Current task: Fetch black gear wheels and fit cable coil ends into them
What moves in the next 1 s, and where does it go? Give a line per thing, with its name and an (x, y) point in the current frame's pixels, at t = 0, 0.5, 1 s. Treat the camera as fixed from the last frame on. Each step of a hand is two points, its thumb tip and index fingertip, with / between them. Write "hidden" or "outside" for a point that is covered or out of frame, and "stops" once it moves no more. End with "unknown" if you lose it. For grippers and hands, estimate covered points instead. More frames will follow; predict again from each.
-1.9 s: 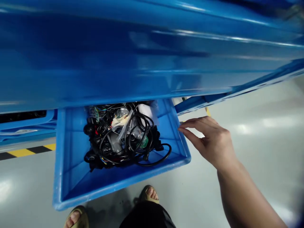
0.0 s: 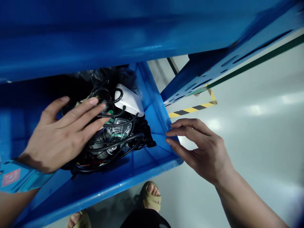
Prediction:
blue plastic bin: (93, 134) (109, 147) (124, 135)
looped black power cable: (113, 120) (100, 117) (100, 117)
left hand: (93, 126)/(109, 116) (126, 178)/(142, 159) (89, 196)/(104, 187)
right hand: (171, 140)/(168, 135) (170, 137)/(166, 133) (84, 179)/(88, 169)

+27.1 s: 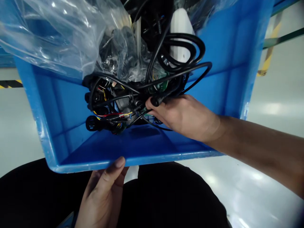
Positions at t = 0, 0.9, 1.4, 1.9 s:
blue plastic bin: (143, 79) (145, 69) (142, 46) (138, 76)
looped black power cable: (175, 63) (165, 68) stops
left hand: (123, 155)/(113, 136) (122, 157)/(111, 134) (124, 155)/(117, 139) (124, 149)/(116, 142)
right hand: (157, 108)/(149, 105) (152, 114)/(148, 116) (166, 121)/(158, 120) unknown

